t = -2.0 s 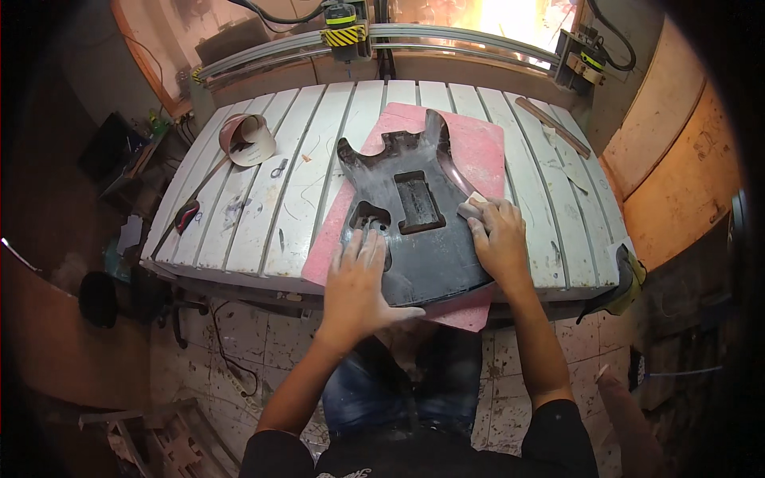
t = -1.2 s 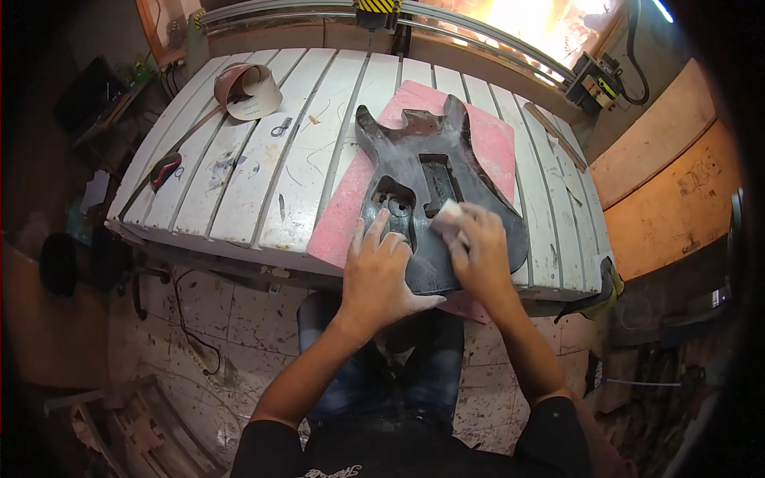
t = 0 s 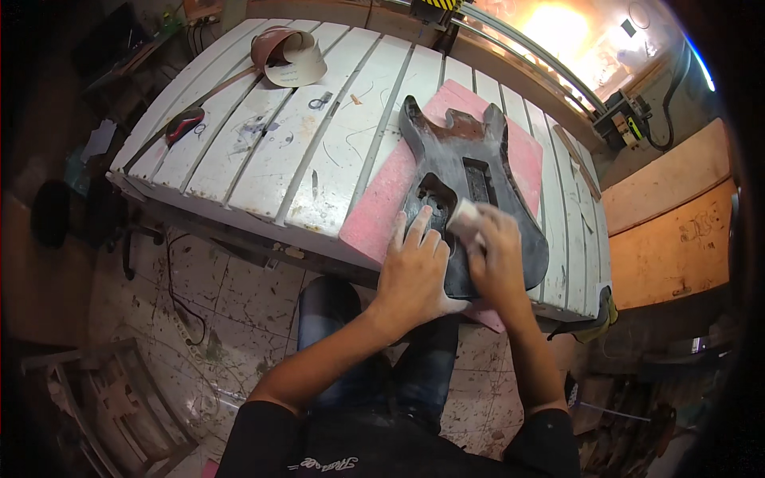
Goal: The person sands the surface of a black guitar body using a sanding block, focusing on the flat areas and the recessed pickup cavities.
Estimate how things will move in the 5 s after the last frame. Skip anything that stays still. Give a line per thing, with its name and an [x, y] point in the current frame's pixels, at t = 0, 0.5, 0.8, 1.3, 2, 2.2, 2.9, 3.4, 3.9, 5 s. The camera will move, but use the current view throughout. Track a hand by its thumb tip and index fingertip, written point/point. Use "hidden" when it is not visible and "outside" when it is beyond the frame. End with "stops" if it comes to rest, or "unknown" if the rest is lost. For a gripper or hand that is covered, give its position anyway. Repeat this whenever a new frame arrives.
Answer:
black guitar body: [473, 200] [473, 200] [473, 200] [473, 200] [473, 200] [473, 200] [447, 192] stops
small sanding block: [464, 217] [469, 194] [468, 185] [480, 252] [491, 243] [534, 230] [539, 237] [543, 238] [548, 241] [419, 368]
left hand: [462, 301]/[441, 252] [462, 300]/[443, 248] [460, 299]/[440, 251] [439, 298]/[435, 256] [441, 298]/[433, 258] [442, 300]/[434, 258] [372, 242]/[364, 175] [508, 338]/[506, 266] [402, 215]/[363, 169] [420, 383]/[419, 354]
right hand: [470, 232]/[467, 210] [471, 218]/[471, 199] [466, 209]/[467, 189] [483, 272]/[486, 256] [490, 265]/[495, 252] [520, 248]/[523, 235] [540, 240]/[548, 234] [541, 245]/[549, 236] [544, 245]/[551, 239] [441, 375]/[412, 351]

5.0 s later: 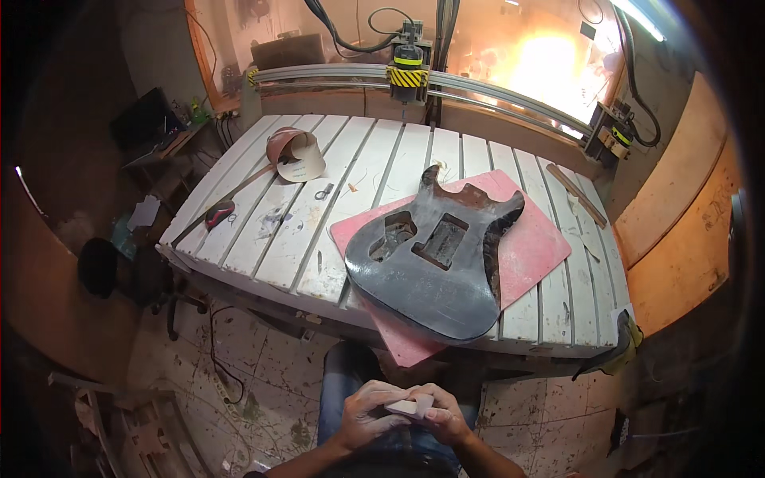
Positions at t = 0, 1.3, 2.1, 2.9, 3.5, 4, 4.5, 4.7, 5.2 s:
black guitar body: [433, 253] [433, 253] [440, 267] [435, 271] stops
small sanding block: [409, 409] [462, 344] [460, 241] [438, 230] [436, 228] [443, 219] [440, 223] [458, 211] [437, 236]
pink foam mat: [448, 256] [448, 256] [454, 270] [444, 272] stops
left hand: [411, 423]/[407, 396] [439, 333]/[422, 291] [421, 256]/[417, 247] [423, 257]/[415, 256] stops
right hand: [427, 414]/[406, 396] [468, 362]/[471, 346] [463, 260]/[460, 240] [445, 237]/[437, 224] [447, 237]/[438, 219] [451, 229]/[443, 217] [450, 239]/[443, 224] [460, 230]/[453, 220] [453, 243]/[445, 235]

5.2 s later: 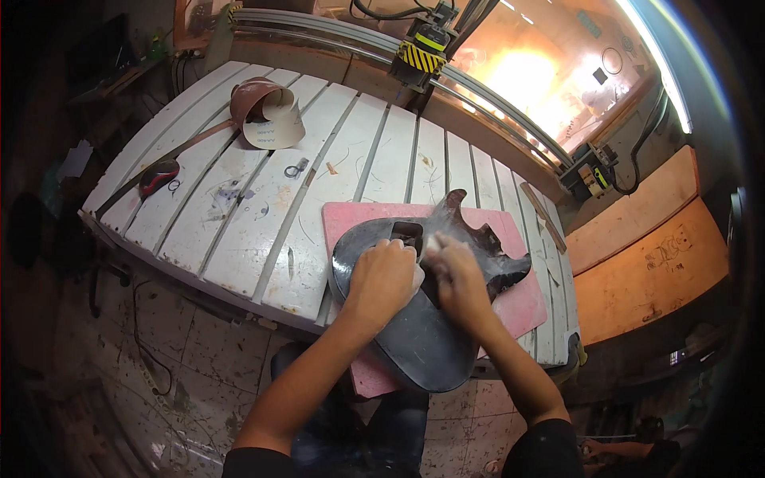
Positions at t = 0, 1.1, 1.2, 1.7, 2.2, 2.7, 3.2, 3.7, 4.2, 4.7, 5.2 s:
black guitar body: [424, 286] [424, 286] [424, 286] [424, 286] [424, 286] [424, 286] [424, 286] [424, 286] [424, 286] [436, 282] [445, 296]
small sanding block: [430, 246] [451, 226] [463, 220] [434, 234] [450, 242] [452, 243] [429, 256] [461, 235] [433, 248] [494, 235] [479, 302]
pink foam mat: [428, 286] [428, 286] [428, 286] [428, 286] [428, 286] [428, 286] [428, 286] [428, 286] [428, 286] [428, 286] [442, 293]
left hand: [416, 267]/[404, 264] [417, 267]/[403, 263] [420, 268]/[407, 264] [414, 265]/[402, 262] [413, 248]/[407, 238] [389, 241]/[382, 221] [386, 238]/[381, 218] [388, 239]/[385, 217] [383, 240]/[379, 219] [376, 235]/[373, 214] [373, 273]/[351, 246]
right hand: [447, 256]/[440, 246] [458, 240]/[450, 230] [461, 240]/[453, 227] [448, 244]/[442, 232] [446, 259]/[445, 241] [448, 254]/[450, 239] [440, 261]/[437, 249] [453, 251]/[452, 239] [443, 256]/[441, 244] [488, 241]/[490, 232] [475, 312]/[480, 299]

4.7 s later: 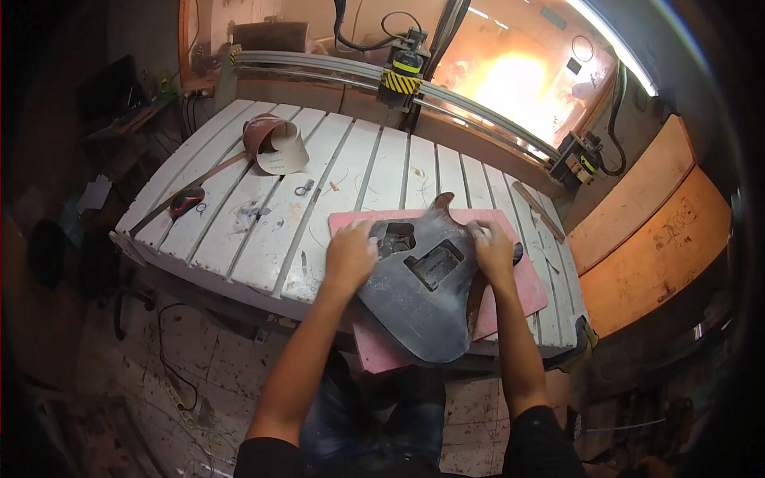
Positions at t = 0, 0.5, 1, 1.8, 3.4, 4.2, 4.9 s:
small sanding block: [476, 228] [466, 286] [447, 295] [444, 312] [435, 307] [471, 271] [475, 268]
left hand: [369, 239]/[366, 222] [368, 269]/[349, 249] [386, 265]/[372, 234] [382, 268]/[370, 232] [376, 246]/[373, 214] stops
right hand: [471, 234]/[472, 226] [464, 296]/[466, 283] [446, 317]/[446, 304] [454, 319]/[451, 307] [449, 309]/[444, 300] [466, 286]/[465, 275] [469, 287]/[465, 278]

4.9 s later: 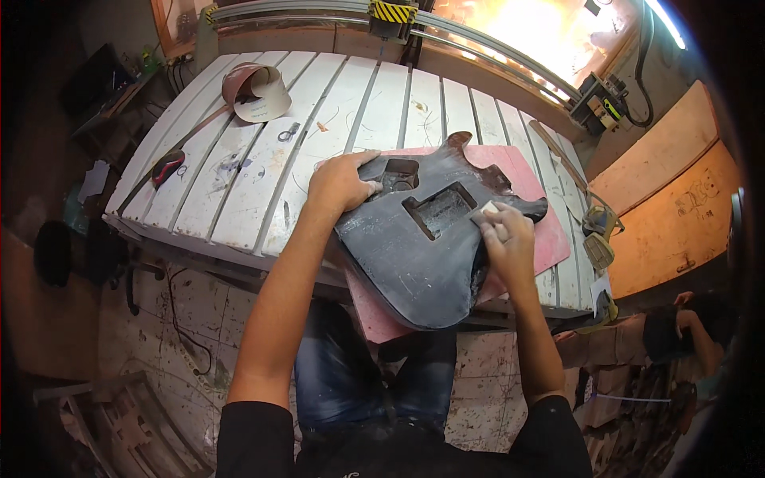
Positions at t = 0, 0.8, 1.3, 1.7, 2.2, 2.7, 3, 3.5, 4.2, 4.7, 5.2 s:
black guitar body: [429, 226] [424, 224] [425, 222] [422, 220] [391, 214] [386, 211] stops
small sanding block: [486, 214] [410, 267] [495, 177] [501, 178] [489, 205] [385, 214] [319, 211] [326, 147] [299, 179] [328, 138] [302, 164]
pink foam mat: [439, 231] [437, 229] [439, 226] [441, 227] [417, 228] [410, 223] stops
left hand: [377, 190]/[373, 154] [365, 207]/[335, 173] [394, 266]/[325, 227] [402, 299]/[337, 271] [322, 270]/[291, 248] [347, 250]/[284, 210] [350, 260]/[280, 215] [358, 263]/[287, 215] stops
right hand: [479, 236]/[475, 225] [419, 285]/[415, 271] [500, 177]/[501, 170] [503, 180]/[507, 176] [488, 204]/[493, 204] [396, 234]/[394, 214] [331, 223]/[318, 211] [329, 171]/[319, 162] [316, 181]/[306, 173] [331, 161]/[324, 151] [318, 170]/[308, 161]

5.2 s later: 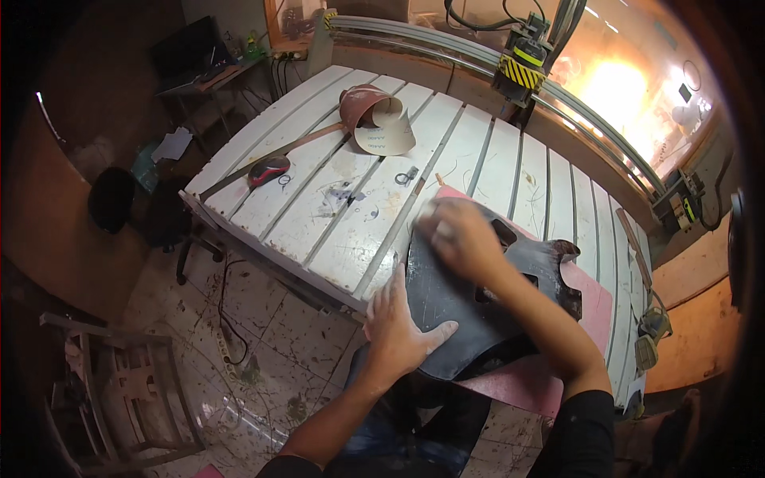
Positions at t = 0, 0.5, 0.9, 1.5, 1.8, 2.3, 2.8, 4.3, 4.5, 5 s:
small sanding block: [426, 216] [420, 219] [426, 202] [412, 213] [448, 206] [416, 237] [403, 269] [409, 266] [417, 256] [439, 234]
left hand: [453, 328]/[398, 263] [454, 326]/[398, 262] [454, 327]/[398, 264] [453, 323]/[398, 261] [441, 317]/[397, 260] [443, 319]/[401, 261] [437, 320]/[389, 265] [438, 322]/[393, 265] stops
right hand: [440, 228]/[433, 216] [428, 235]/[423, 223] [431, 220]/[429, 210] [427, 222]/[425, 212] [447, 211]/[450, 202] [434, 248]/[426, 236] [421, 277]/[413, 266] [428, 278]/[417, 266] [431, 281]/[421, 267] [443, 261]/[434, 246]

